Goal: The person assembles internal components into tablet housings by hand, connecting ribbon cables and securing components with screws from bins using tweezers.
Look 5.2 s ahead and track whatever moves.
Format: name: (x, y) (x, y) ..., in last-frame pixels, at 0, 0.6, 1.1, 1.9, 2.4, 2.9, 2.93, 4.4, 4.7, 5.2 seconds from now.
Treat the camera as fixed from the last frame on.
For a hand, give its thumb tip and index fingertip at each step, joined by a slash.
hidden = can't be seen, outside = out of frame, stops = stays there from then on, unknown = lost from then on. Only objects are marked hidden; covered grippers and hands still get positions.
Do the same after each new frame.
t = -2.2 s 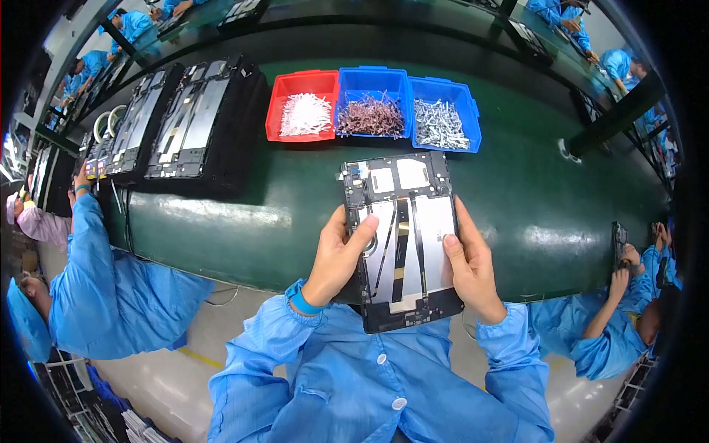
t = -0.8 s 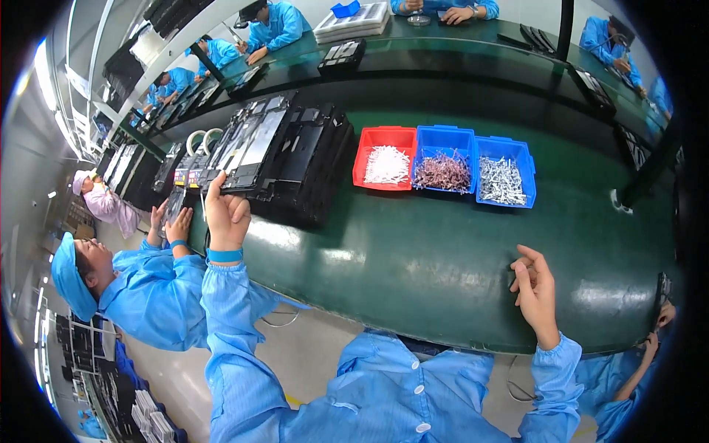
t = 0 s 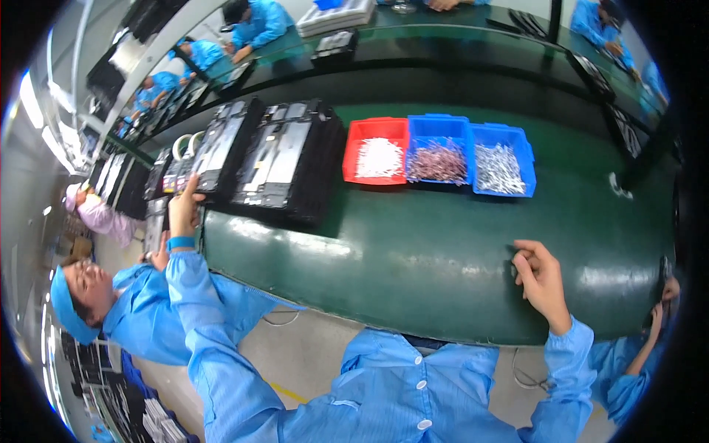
black tablet housing on foam tray: (225, 144) (199, 138) stops
black tablet housing on foam tray: (625, 131) (625, 131) (606, 115) (565, 110) (550, 255) (494, 290) (495, 291) (464, 302) stops
small pink button strip: hidden hidden hidden (432, 173) (424, 163) (477, 291) (480, 293) (437, 289) (436, 283) (433, 267)
left hand: (194, 175)/(199, 198) (405, 262)/(386, 269) (417, 200)/(415, 182) (431, 177)/(428, 169) (419, 169)/(420, 162) (471, 298)/(474, 286) (474, 299)/(476, 287) (430, 293)/(430, 281) (426, 289)/(430, 278) (423, 267)/(420, 263)
right hand: (516, 258)/(515, 246) (584, 159)/(595, 154) (611, 136)/(613, 152) (577, 134)/(573, 149) (541, 312)/(529, 333) (545, 312)/(542, 297) (546, 295)/(547, 280) (448, 296)/(445, 286) (448, 290)/(447, 281) (445, 277)/(443, 271)

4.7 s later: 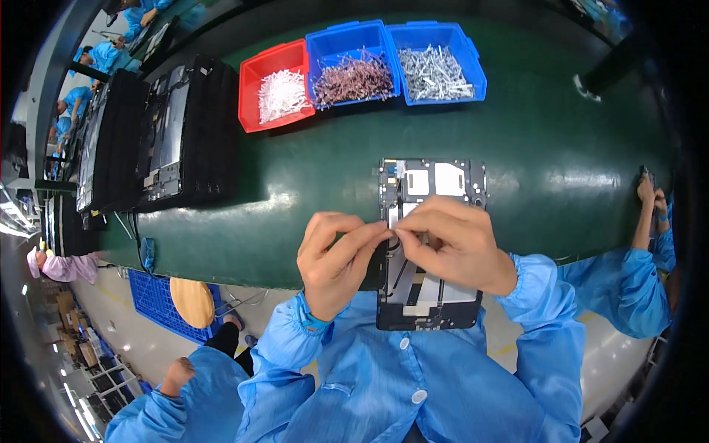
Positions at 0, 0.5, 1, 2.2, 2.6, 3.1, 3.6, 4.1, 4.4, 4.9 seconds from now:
small pink button strip: (391, 230) (384, 209) (382, 211) (378, 210) (379, 210) (380, 212) hidden hidden hidden hidden
small silver button strip: hidden hidden hidden hidden hidden hidden hidden hidden (428, 75) (398, 129)
left hand: (381, 238)/(381, 226) (372, 210)/(369, 204) (374, 211)/(369, 211) (370, 209)/(366, 210) (369, 211)/(366, 212) (368, 213)/(365, 210) (385, 210)/(374, 206) (375, 197)/(365, 200) (380, 200)/(372, 203) (375, 157)/(377, 155)
right hand: (407, 237)/(404, 227) (401, 218)/(398, 211) (400, 222)/(397, 213) (401, 224)/(398, 215) (401, 225)/(397, 216) (401, 224)/(399, 216) (414, 216)/(417, 212) (419, 79)/(418, 75) (439, 82)/(439, 81) (408, 134)/(406, 135)

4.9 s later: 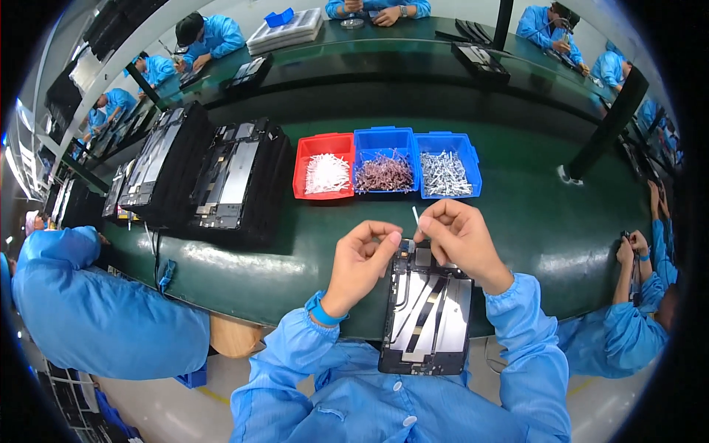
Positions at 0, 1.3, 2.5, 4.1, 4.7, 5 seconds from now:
black tablet housing on foam tray: (429, 310) (429, 310) (380, 239) (388, 247) (392, 248) (397, 250)
small silver button strip: (417, 217) (402, 258) (496, 265) (423, 290) (425, 285) (432, 287)
left hand: (398, 236)/(398, 234) (394, 252)/(397, 259) (397, 296)/(386, 275) (400, 283)/(382, 248) (404, 280)/(384, 247) (407, 282)/(388, 247)
right hand: (423, 221)/(422, 222) (412, 270)/(414, 264) (503, 258)/(502, 263) (423, 298)/(434, 295) (428, 282)/(427, 275) (433, 287)/(438, 264)

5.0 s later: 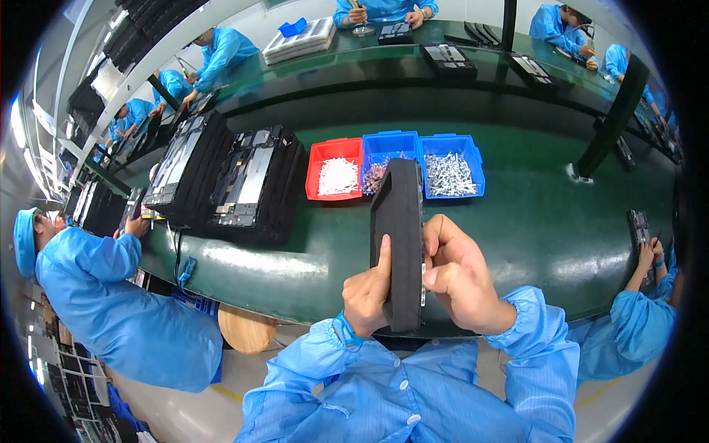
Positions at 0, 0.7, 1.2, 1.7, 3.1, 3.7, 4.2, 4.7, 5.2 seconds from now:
black tablet housing on foam tray: (399, 244) (406, 269) (400, 307) (401, 307) (238, 167) stops
black tablet housing on foam tray: (623, 152) (623, 152) (623, 152) (623, 152) (623, 152) (623, 152) (623, 152) (623, 152) (559, 118)
left hand: (409, 275)/(387, 239) (388, 289)/(391, 258) (388, 269)/(397, 255) (387, 268)/(401, 254) (206, 205)/(217, 227) (252, 218)/(253, 245) (258, 224)/(253, 246) (441, 267)/(429, 269) (464, 262)/(453, 265)
right hand: (423, 273)/(428, 252) (457, 271)/(438, 244) (420, 326)/(398, 331) (415, 326)/(396, 325) (451, 260)/(444, 255) (471, 253)/(463, 251) (502, 215)/(496, 219) (558, 146)/(570, 146) (577, 135)/(587, 138)

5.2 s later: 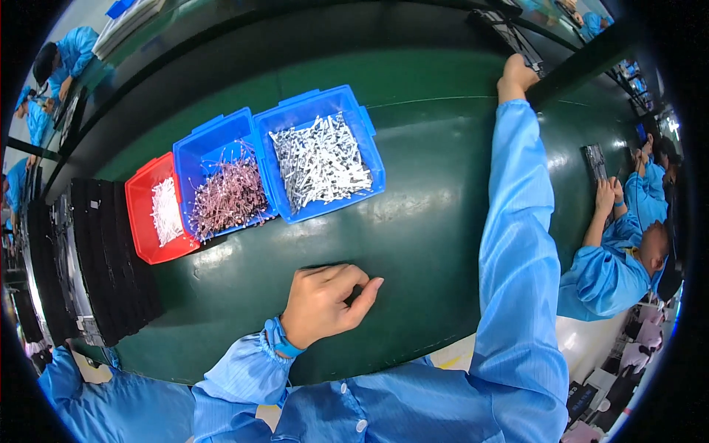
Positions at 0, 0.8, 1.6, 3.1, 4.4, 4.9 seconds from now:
black tablet housing on foam tray: (508, 39) (444, 91) (420, 291) (362, 327) (341, 344) (341, 344)
small pink button strip: hidden hidden (207, 206) (346, 327) (294, 345) (284, 318)
left hand: (374, 282)/(359, 292) (317, 254)/(307, 251) (211, 208)/(202, 209) (346, 332)/(342, 326) (287, 343)/(281, 339) (278, 315)/(277, 308)
right hand: (515, 52)/(528, 55) (453, 102)/(455, 125) (406, 392)/(381, 391) (391, 252)/(389, 238) (310, 356)/(305, 349) (300, 325)/(301, 320)

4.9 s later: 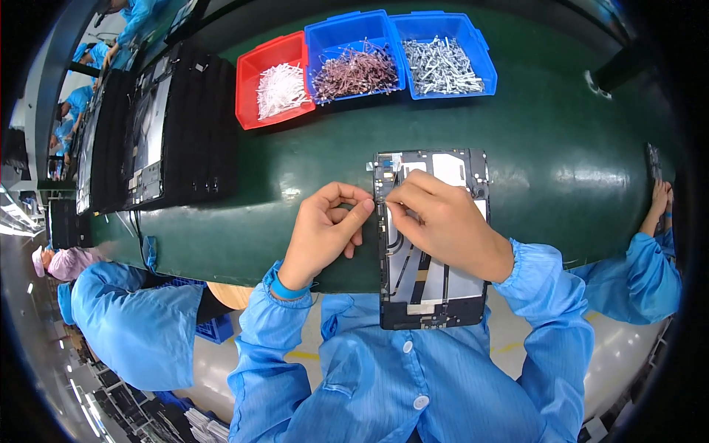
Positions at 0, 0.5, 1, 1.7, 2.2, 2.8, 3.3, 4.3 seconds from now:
black tablet housing on foam tray: (433, 239) (431, 236) (432, 235) (434, 240) (432, 239) (451, 231) stops
small silver button strip: hidden hidden hidden hidden hidden (433, 48) (420, 167) (402, 172)
left hand: (370, 202)/(367, 201) (370, 206)/(364, 207) (368, 208)/(364, 208) (378, 200)/(369, 193) (389, 240)/(366, 239) (411, 221)/(390, 221) (395, 183)/(414, 159) (390, 169)/(390, 167)
right hand: (396, 212)/(398, 205) (395, 213)/(394, 205) (394, 215)/(396, 207) (403, 203)/(406, 192) (449, 69)/(447, 63) (451, 69)/(446, 62) (438, 177)/(442, 168) (414, 180)/(419, 178)

